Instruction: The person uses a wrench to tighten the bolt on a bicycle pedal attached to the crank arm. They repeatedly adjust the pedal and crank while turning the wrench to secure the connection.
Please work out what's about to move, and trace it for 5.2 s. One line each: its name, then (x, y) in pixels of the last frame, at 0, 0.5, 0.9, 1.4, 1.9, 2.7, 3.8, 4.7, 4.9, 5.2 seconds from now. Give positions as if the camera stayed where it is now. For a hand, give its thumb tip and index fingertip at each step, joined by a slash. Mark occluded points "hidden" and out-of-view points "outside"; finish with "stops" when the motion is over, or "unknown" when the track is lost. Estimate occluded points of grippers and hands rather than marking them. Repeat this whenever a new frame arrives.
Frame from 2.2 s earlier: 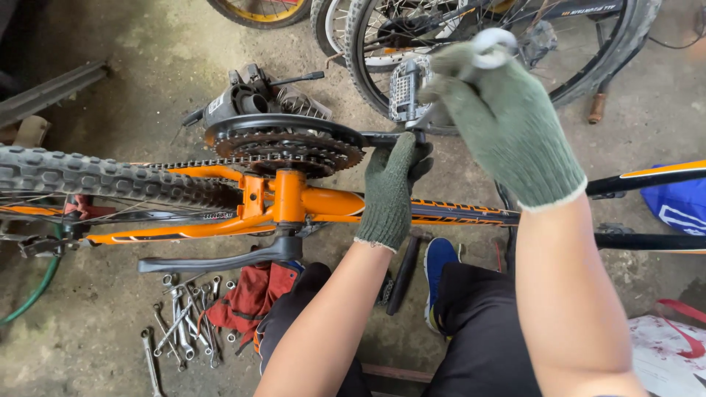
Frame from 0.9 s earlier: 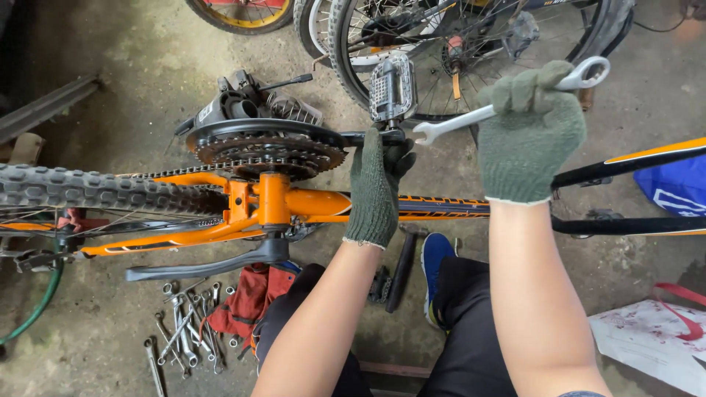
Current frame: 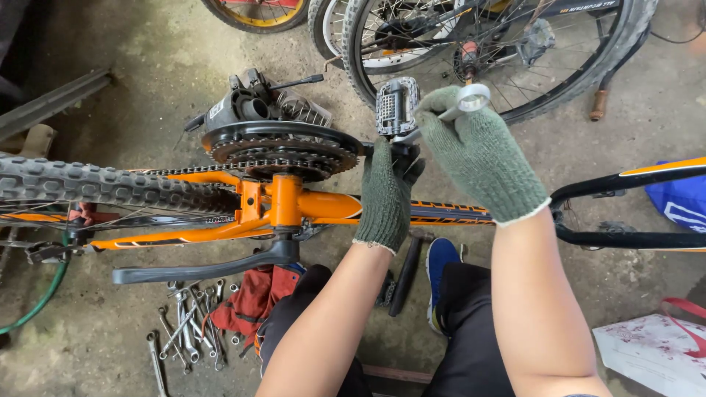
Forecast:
silver combination wrench: (441, 118) (458, 113) (448, 111) (400, 85) (456, 71) (466, 153) (441, 157) (411, 154) stops
left hand: (375, 154)/(382, 138) (367, 153)/(387, 137) (367, 140)/(392, 129) (376, 140)/(396, 126) (374, 139)/(395, 129) (370, 147)/(384, 128) (372, 151)/(383, 131) (367, 138)/(390, 131) (368, 138)/(390, 122) (365, 142)/(386, 132)
right hand: (423, 113)/(423, 104) (446, 113)/(446, 94) (438, 118)/(437, 101) (393, 105)/(392, 90) (450, 59)/(435, 42) (494, 153)/(496, 149) (458, 157)/(448, 154) (400, 160)/(409, 153) (409, 145)/(402, 143) (420, 137)/(413, 138)

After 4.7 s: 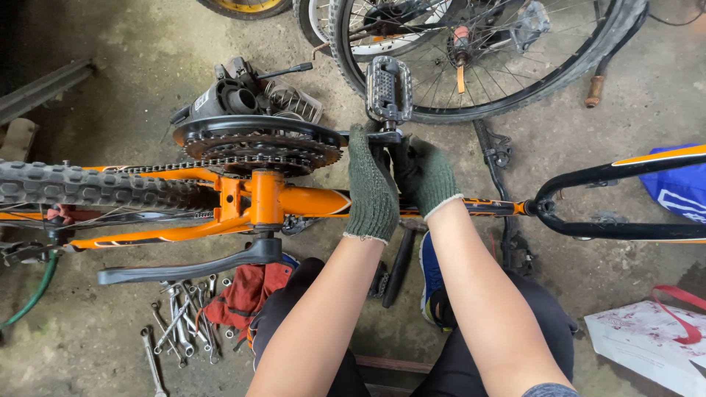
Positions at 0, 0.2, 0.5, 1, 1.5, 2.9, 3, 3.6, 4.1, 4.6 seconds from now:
silver combination wrench: (406, 146) (401, 143) (401, 145) (466, 100) (495, 103) (409, 140) (409, 139) (408, 140) (422, 135) (440, 103)
left hand: (356, 132)/(381, 124) (357, 133)/(381, 115) (355, 137)/(377, 125) (352, 123)/(357, 131) (352, 129)/(370, 117) (359, 129)/(390, 115) (359, 129)/(389, 115) (360, 134)/(378, 117) (379, 130)/(387, 120) (373, 132)/(390, 139)
right hand: (394, 152)/(404, 144) (402, 137)/(396, 135) (415, 127)/(408, 129) (436, 88)/(444, 95) (488, 89)/(484, 82) (425, 137)/(413, 134) (420, 139)/(409, 137) (421, 142)/(412, 142) (422, 122)/(421, 125) (432, 98)/(434, 108)

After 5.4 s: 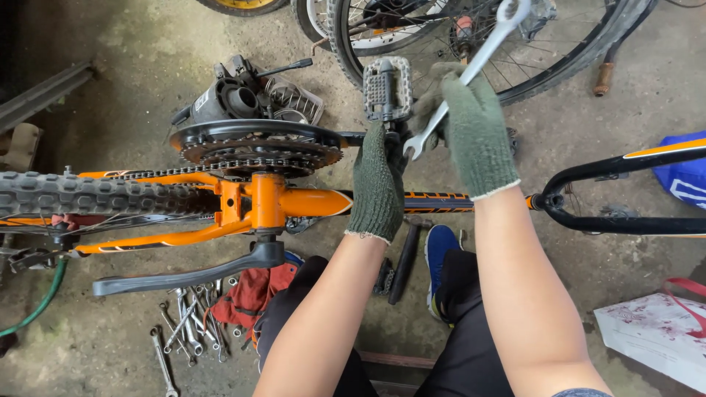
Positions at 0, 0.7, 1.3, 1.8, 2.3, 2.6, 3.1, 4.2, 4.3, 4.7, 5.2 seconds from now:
silver combination wrench: (461, 82) (486, 98) (424, 70) (334, 68) (495, 137) (471, 133) (424, 132) (405, 127) (424, 126) (478, 104) (434, 109)
left hand: (372, 129)/(392, 127) (351, 140)/(383, 121) (375, 136)/(397, 139) (397, 148)/(402, 130) (364, 135)/(377, 130) (369, 136)/(373, 132) (366, 132)/(393, 133) (349, 150)/(376, 127) (350, 148)/(374, 127) (369, 138)/(384, 126) (369, 136)/(384, 121)
right hand: (446, 80)/(431, 71) (451, 91)/(457, 87) (395, 88)/(393, 71) (342, 88)/(347, 92) (501, 123)/(497, 119) (478, 122)/(470, 120) (439, 126)/(434, 127) (418, 113)/(404, 120) (426, 107)/(422, 126) (435, 99)/(451, 96) (396, 110)/(404, 110)

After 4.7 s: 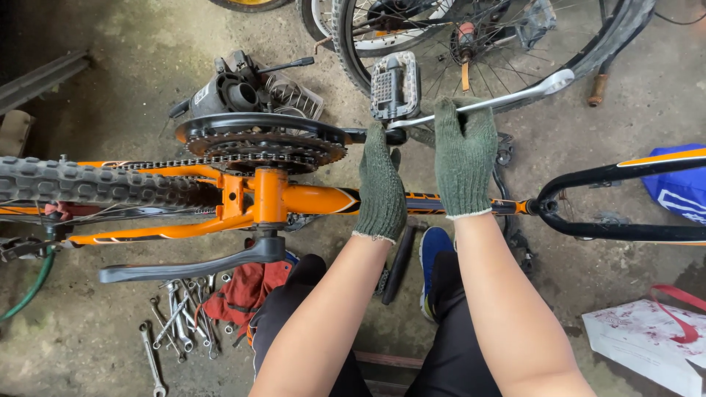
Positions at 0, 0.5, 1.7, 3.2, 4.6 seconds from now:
silver combination wrench: (480, 106) (439, 108) (475, 101) (491, 131) (386, 112)
left hand: (371, 137)/(385, 126) (371, 134)/(385, 121) (373, 128)/(400, 126) (366, 125)/(377, 126) (372, 130)/(389, 118)
right hand: (438, 99)/(453, 97) (401, 108)/(408, 108) (437, 102)/(437, 85) (492, 125)/(491, 119) (379, 117)/(387, 116)

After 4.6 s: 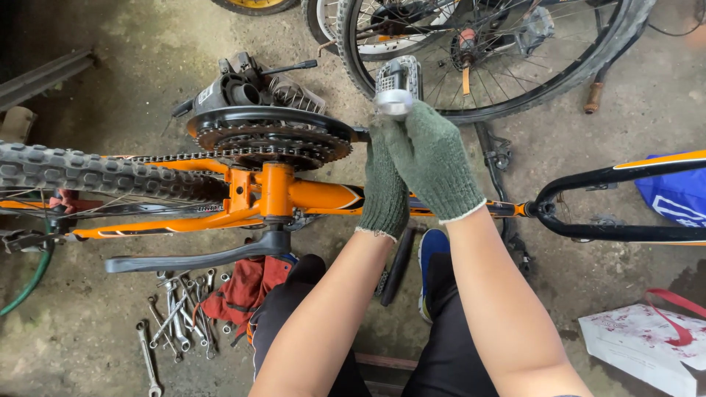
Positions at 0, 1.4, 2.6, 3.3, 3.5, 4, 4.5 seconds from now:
silver combination wrench: (394, 112) (408, 133) hidden (474, 106) (437, 110) (484, 127) (407, 140)
left hand: (378, 130)/(393, 120) (377, 130)/(388, 122) (375, 128)/(391, 125) (381, 130)/(382, 110) (375, 132)/(388, 124) (373, 126)/(396, 138) (375, 131)/(394, 130)
right hand: (387, 117)/(395, 116) (418, 139)/(412, 136) (408, 138)/(400, 140) (442, 95)/(453, 104) (401, 110)/(414, 111) (478, 114)/(473, 113) (417, 145)/(408, 141)

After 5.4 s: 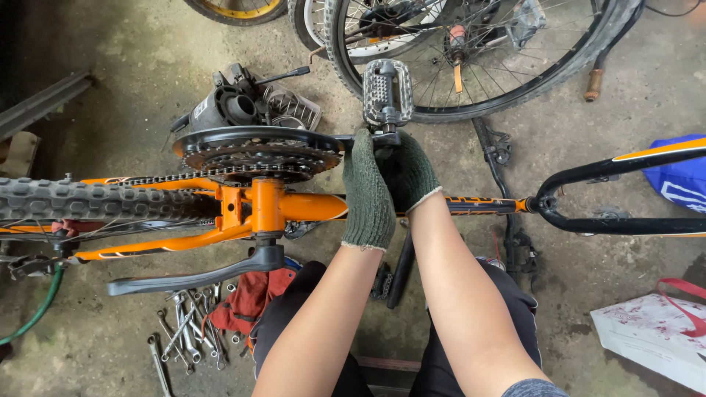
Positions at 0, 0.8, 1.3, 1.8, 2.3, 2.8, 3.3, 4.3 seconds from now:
silver combination wrench: hidden (428, 133) (492, 111) (483, 122) (463, 116) (474, 123) (420, 146) hidden
left hand: (360, 136)/(385, 133) (354, 140)/(369, 137) (342, 143)/(355, 131) (353, 134)/(372, 132) (348, 139)/(367, 132) (350, 139)/(369, 130) (336, 147)/(349, 129) (361, 137)/(382, 133)
right hand: (369, 144)/(366, 144) (406, 124)/(412, 138) (471, 111)/(466, 125) (471, 114)/(519, 93) (466, 126)/(463, 94) (467, 132)/(462, 113) (414, 153)/(423, 159) (384, 167)/(393, 171)

